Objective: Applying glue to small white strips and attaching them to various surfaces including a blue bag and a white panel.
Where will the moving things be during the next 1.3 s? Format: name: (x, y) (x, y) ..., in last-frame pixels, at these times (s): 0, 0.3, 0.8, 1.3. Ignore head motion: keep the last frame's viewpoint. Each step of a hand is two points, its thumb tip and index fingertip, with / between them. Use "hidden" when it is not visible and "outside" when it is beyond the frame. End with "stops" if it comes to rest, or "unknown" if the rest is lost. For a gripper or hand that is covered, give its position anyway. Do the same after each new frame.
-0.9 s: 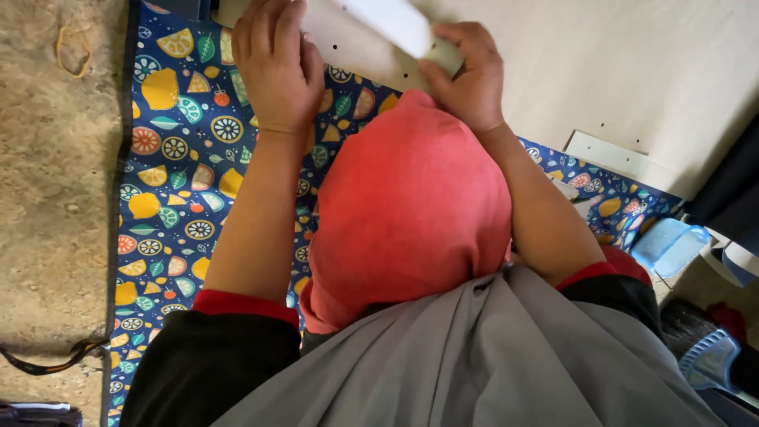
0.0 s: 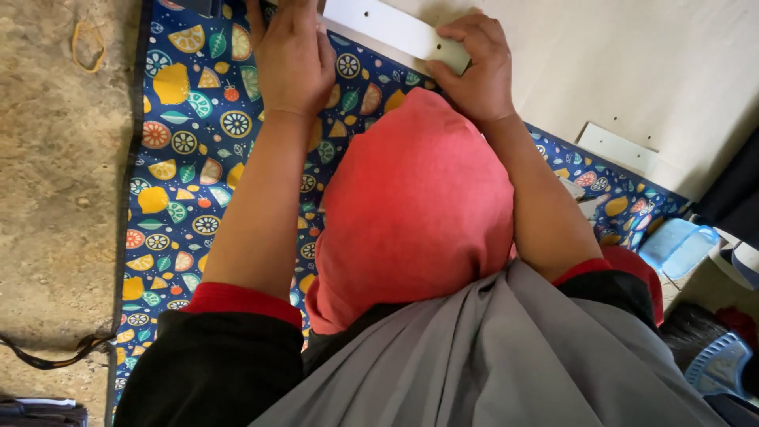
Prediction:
left hand: (313, 27)/outside (319, 27)/outside (332, 23)/(332, 24) (330, 25)/(333, 22)
right hand: (430, 66)/(438, 33) (424, 67)/(432, 36) (414, 71)/(422, 40) (415, 71)/(422, 39)

